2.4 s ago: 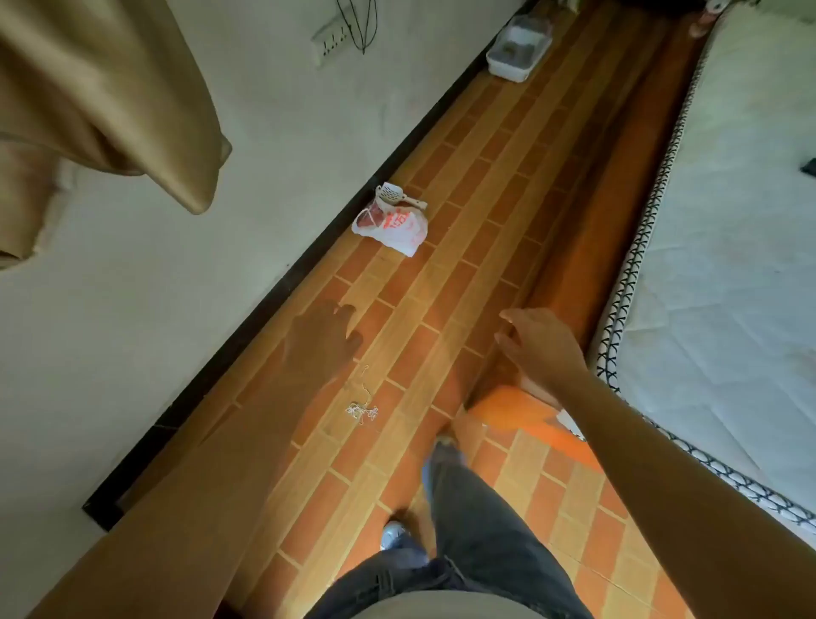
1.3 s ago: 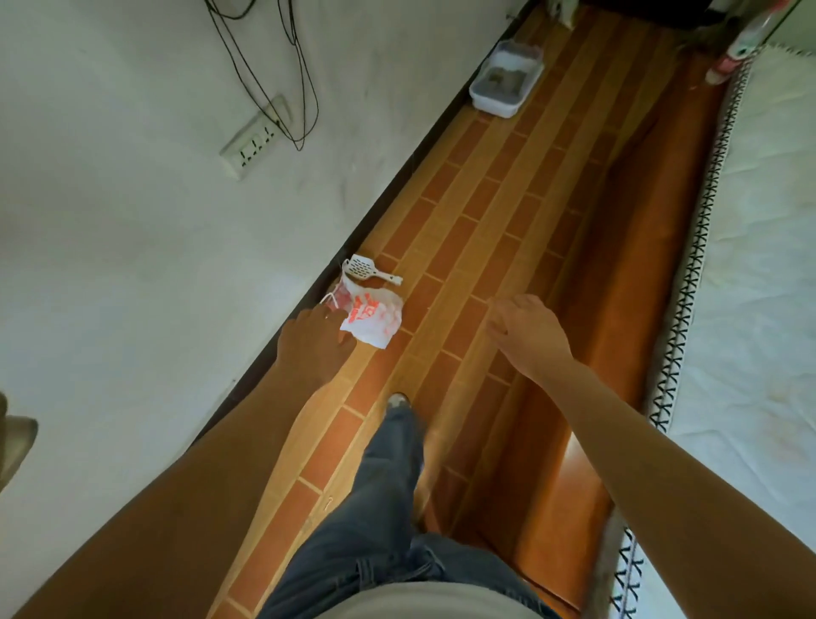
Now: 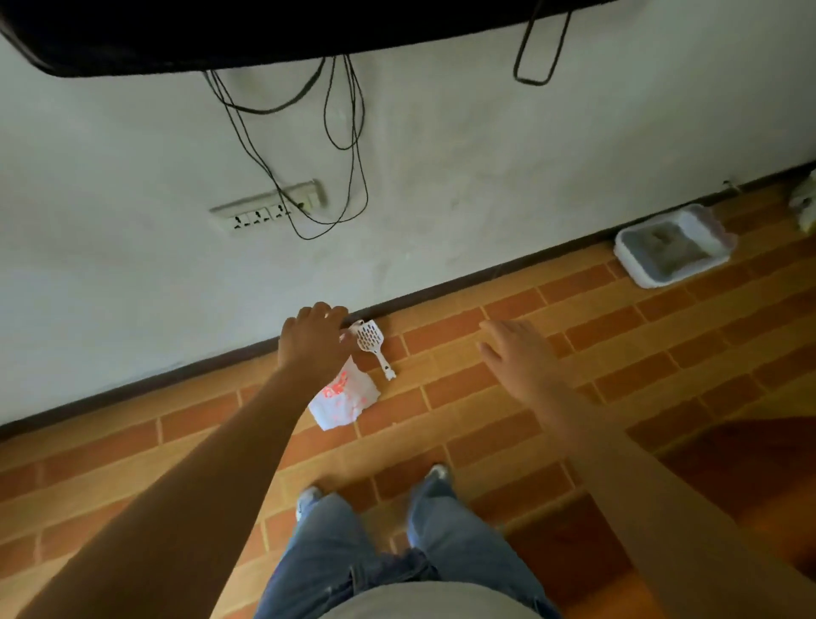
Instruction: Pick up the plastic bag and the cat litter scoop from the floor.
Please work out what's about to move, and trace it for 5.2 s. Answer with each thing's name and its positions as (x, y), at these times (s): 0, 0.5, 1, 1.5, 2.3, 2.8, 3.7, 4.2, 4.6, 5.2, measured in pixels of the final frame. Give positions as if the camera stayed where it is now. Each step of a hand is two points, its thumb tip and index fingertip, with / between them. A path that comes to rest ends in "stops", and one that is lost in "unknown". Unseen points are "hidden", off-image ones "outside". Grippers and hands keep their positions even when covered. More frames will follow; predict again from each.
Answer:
white plastic bag with red print: (343, 393) (343, 393) (343, 393) (343, 393) (336, 384) (334, 386) (319, 381) (316, 365) (315, 350) (390, 326)
white slotted litter scoop: (374, 343) (374, 343) (374, 343) (374, 343) (373, 344) (374, 343) (361, 336) (366, 322) (380, 290) (481, 258)
left hand: (352, 324)/(343, 305) (291, 358)/(274, 342) (293, 380)/(278, 372) (312, 379)/(298, 374) (320, 386)/(299, 388) (321, 389)/(302, 383) (305, 375)/(306, 371) (298, 356)/(301, 350) (297, 335)/(296, 328) (360, 309)/(371, 297)
right hand: (477, 340)/(479, 318) (400, 330)/(401, 311) (369, 348)/(372, 339) (372, 353)/(376, 345) (376, 364)/(382, 358) (377, 363)/(381, 359) (370, 358)/(373, 353) (382, 344)/(383, 340) (400, 319)/(403, 314) (504, 297)/(507, 294)

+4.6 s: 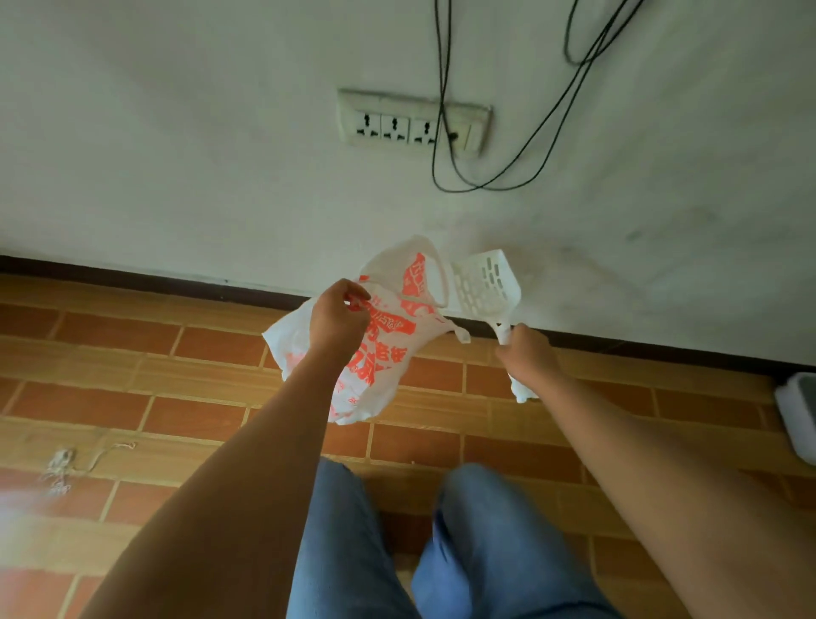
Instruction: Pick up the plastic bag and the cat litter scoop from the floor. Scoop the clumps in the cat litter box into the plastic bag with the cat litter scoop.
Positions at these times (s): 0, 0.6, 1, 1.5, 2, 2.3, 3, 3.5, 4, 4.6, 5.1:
white plastic bag with red print: (376, 334) (772, 380) outside outside outside outside outside outside outside outside outside
white slotted litter scoop: (491, 297) (747, 313) outside outside outside outside outside outside outside outside outside
left hand: (364, 302)/(368, 293) (508, 299)/(544, 284) (714, 333)/(750, 320) outside outside outside outside outside outside outside outside
right hand: (504, 348)/(508, 343) (760, 401)/(752, 396) outside outside outside outside outside outside outside outside outside

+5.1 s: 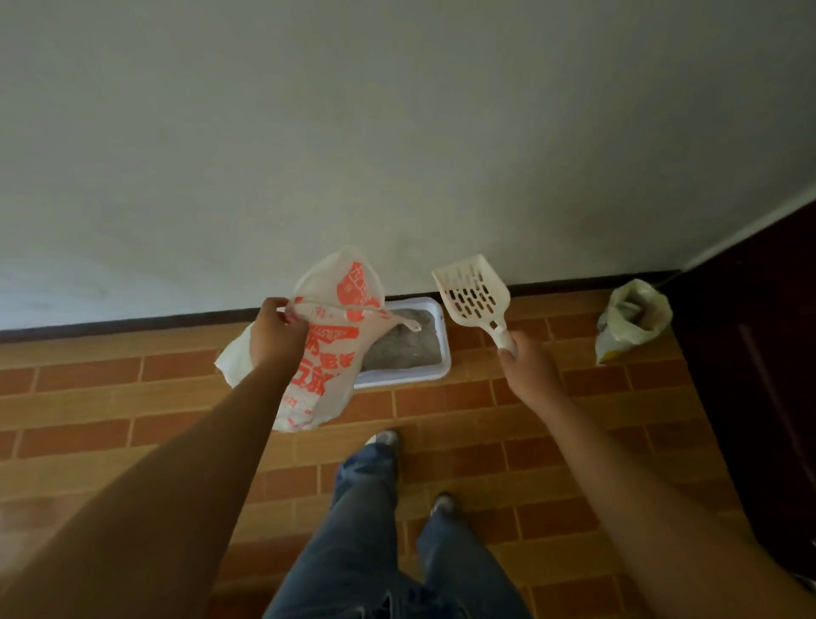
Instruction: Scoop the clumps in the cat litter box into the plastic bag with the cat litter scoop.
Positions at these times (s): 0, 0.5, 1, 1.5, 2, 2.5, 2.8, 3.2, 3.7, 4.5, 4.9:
white plastic bag with red print: (324, 342) (320, 398) (318, 387) (324, 378) (325, 377) (324, 375) (325, 372) (326, 368) stops
white slotted litter scoop: (476, 300) (448, 331) (393, 333) (383, 330) (391, 335) (390, 345) (393, 347) (395, 350) (388, 352) (378, 347) (379, 338)
left hand: (296, 308)/(291, 302) (272, 369)/(274, 363) (283, 362)/(286, 361) (301, 359)/(297, 350) (310, 362)/(300, 350) (310, 369)/(288, 359) (308, 375)/(294, 355) (303, 359)/(300, 352) (295, 353)/(295, 346) (296, 351)/(296, 350) (299, 348)/(298, 346)
right hand: (500, 345)/(499, 335) (471, 368)/(470, 358) (410, 357)/(410, 353) (400, 349)/(401, 345) (411, 347)/(412, 344) (412, 353)/(412, 351) (414, 356)/(414, 353) (415, 356)/(414, 354) (407, 357)/(404, 356) (392, 354)/(393, 355) (396, 350)/(396, 348)

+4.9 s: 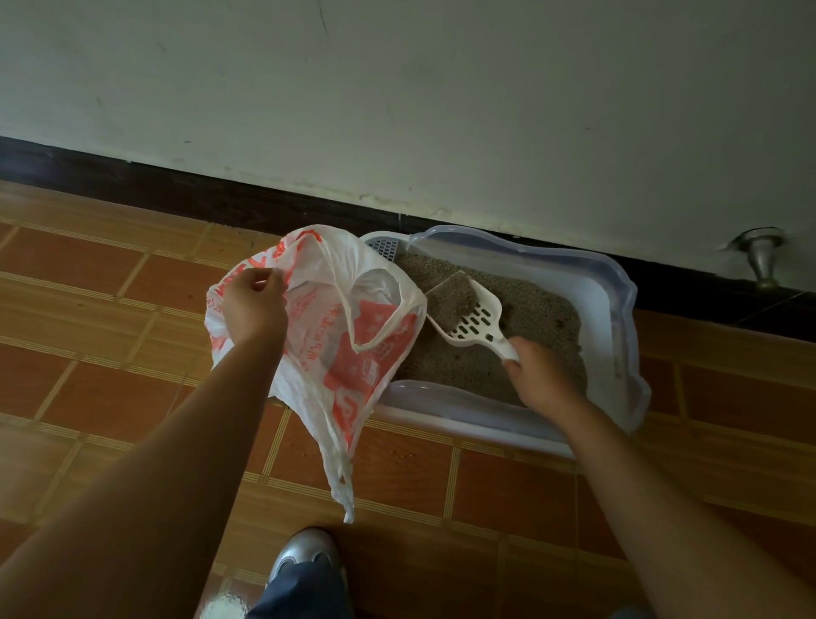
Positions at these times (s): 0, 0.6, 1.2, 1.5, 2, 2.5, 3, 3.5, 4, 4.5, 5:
white plastic bag with red print: (324, 336) (322, 331) (321, 334) (317, 336) (305, 342) (286, 348) (286, 349) (305, 344) (338, 341) (337, 340) (332, 336)
white slotted litter scoop: (469, 316) (475, 299) (464, 301) (467, 274) (346, 281) (290, 317) (292, 314) (362, 266) (519, 296) (552, 350) (521, 349)
gray litter clump: hidden (472, 291) (455, 293) (458, 265) (338, 278) (287, 314) hidden hidden hidden hidden hidden
left hand: (275, 269)/(276, 269) (271, 257)/(278, 259) (257, 266)/(263, 264) (249, 269)/(255, 266) (243, 272)/(249, 269) (230, 281)/(238, 279) (235, 285)/(240, 281) (257, 268)/(261, 264) (319, 262)/(329, 267) (322, 257)/(330, 265) (315, 256)/(322, 263)
right hand: (505, 353)/(502, 351) (515, 342)/(511, 338) (506, 341)/(502, 339) (510, 319)/(506, 313) (411, 315)/(399, 300) (345, 328)/(337, 313) (344, 317)/(337, 306) (428, 305)/(421, 270) (563, 330)/(566, 323) (591, 353)/(591, 348) (542, 363)/(550, 364)

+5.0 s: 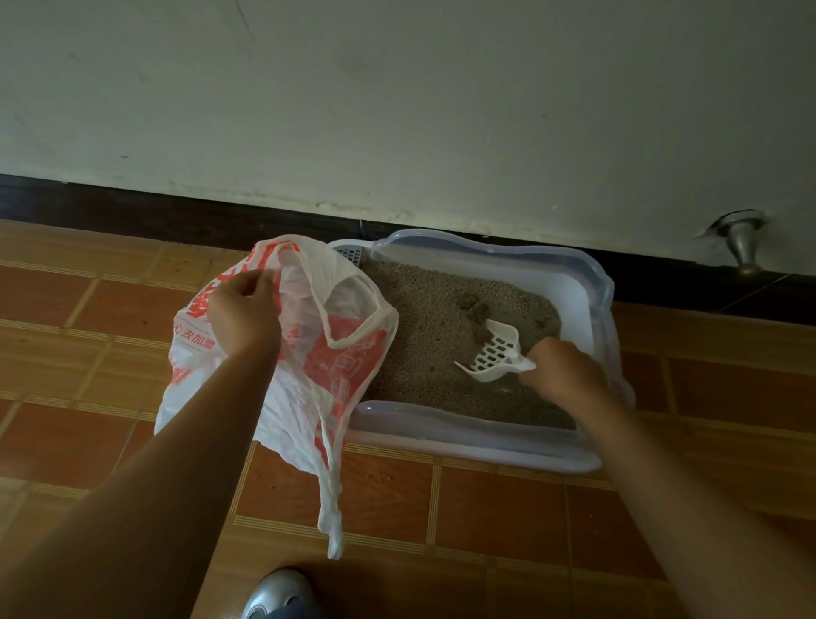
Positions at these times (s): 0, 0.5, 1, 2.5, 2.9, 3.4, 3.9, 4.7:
white plastic bag with red print: (291, 357) (289, 356) (289, 358) (286, 361) (285, 362) (284, 358) (269, 362) (259, 360)
white slotted litter scoop: (497, 356) (490, 340) (487, 343) (450, 300) (456, 295) (393, 272) (267, 340) (240, 329)
large gray litter clump: (479, 313) (480, 305) (477, 305) (454, 280) (460, 275) (395, 246) (266, 317) (204, 365)
small gray litter clump: (481, 334) hidden hidden (442, 303) (444, 295) (375, 277) (256, 350) (213, 374)
left hand: (265, 272)/(275, 279) (265, 269)/(269, 272) (261, 272)/(267, 276) (217, 280)/(222, 274) (217, 282)/(222, 276) (215, 278)/(220, 273) (178, 285)/(188, 279) (171, 291)/(180, 286)
right hand: (520, 370)/(530, 370) (516, 361)/(519, 370) (512, 369)/(511, 378) (490, 350)/(482, 346) (499, 344)/(490, 330) (451, 320)/(439, 312) (324, 361)/(320, 341) (300, 329)/(292, 317)

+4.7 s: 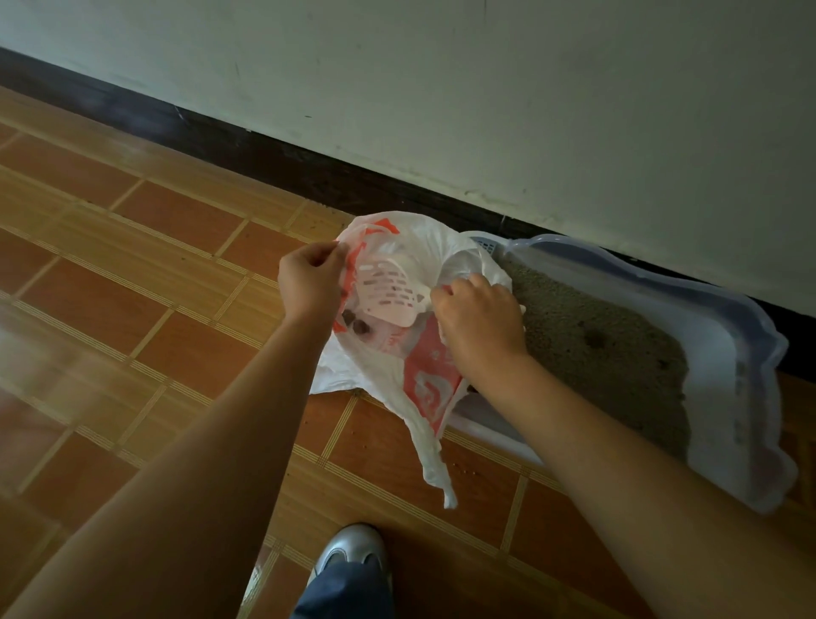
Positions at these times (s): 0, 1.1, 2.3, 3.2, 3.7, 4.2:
white plastic bag with red print: (393, 327) (412, 334) (423, 336) (412, 325) (415, 330) (419, 332)
white slotted litter scoop: (393, 294) (595, 304) (629, 387) (612, 362) (609, 340) (603, 325)
gray litter clump: (594, 337) (594, 337) (594, 337) (594, 337) (596, 324) (599, 311)
left hand: (339, 245)/(343, 242) (417, 236)/(419, 234) (437, 237)/(432, 236) (428, 238)/(422, 236) (417, 238)/(415, 232) (414, 238)/(416, 236)
right hand: (448, 307)/(440, 294) (637, 361)/(639, 337) (665, 411)/(666, 413) (633, 395)/(627, 396) (642, 386)/(632, 380) (643, 377)/(634, 359)

